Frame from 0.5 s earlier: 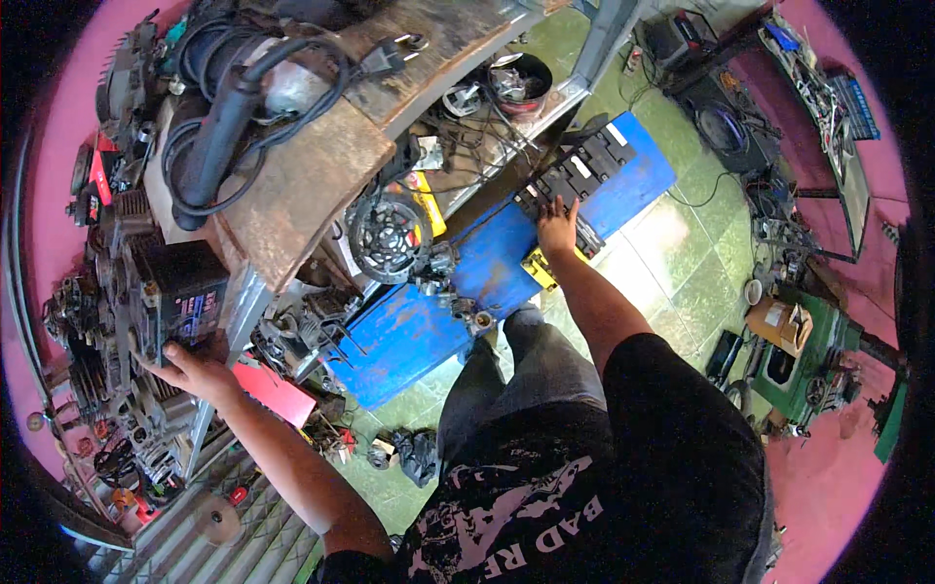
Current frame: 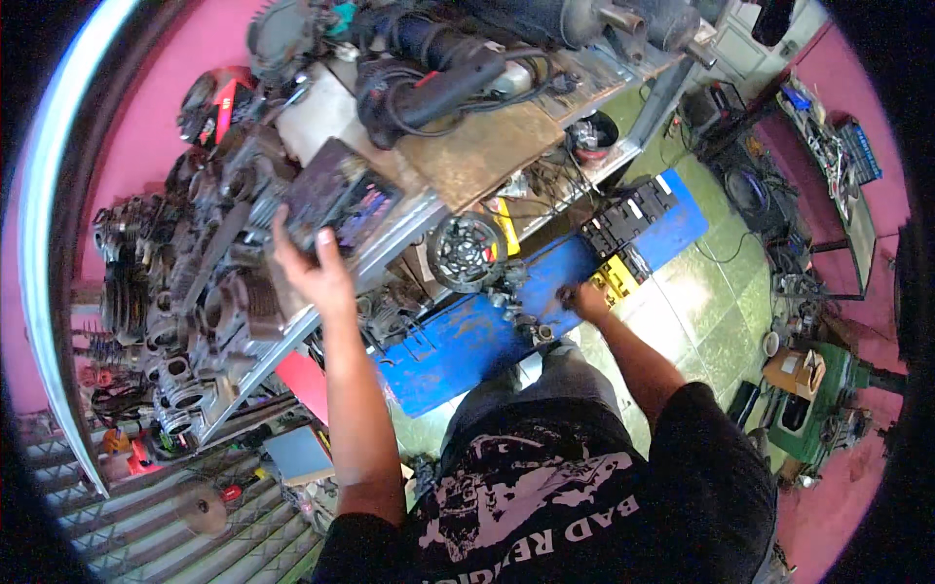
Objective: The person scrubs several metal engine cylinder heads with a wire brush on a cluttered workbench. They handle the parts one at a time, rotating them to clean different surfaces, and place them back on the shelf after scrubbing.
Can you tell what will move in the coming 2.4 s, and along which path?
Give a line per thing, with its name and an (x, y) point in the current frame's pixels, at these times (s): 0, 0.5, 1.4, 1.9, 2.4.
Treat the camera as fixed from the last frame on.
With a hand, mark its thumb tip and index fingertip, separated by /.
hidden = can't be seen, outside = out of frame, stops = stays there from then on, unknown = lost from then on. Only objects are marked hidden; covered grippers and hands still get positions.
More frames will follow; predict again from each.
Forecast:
black motorcycle battery: (340, 200) (361, 186) (339, 185) (341, 188) (350, 180)
left hand: (327, 226)/(279, 211) (329, 193)/(309, 175) (307, 192)/(301, 168) stops
right hand: (562, 301)/(560, 295) (470, 318)/(463, 294) (348, 201)/(339, 157) (360, 210)/(346, 168) (371, 244)/(352, 204)

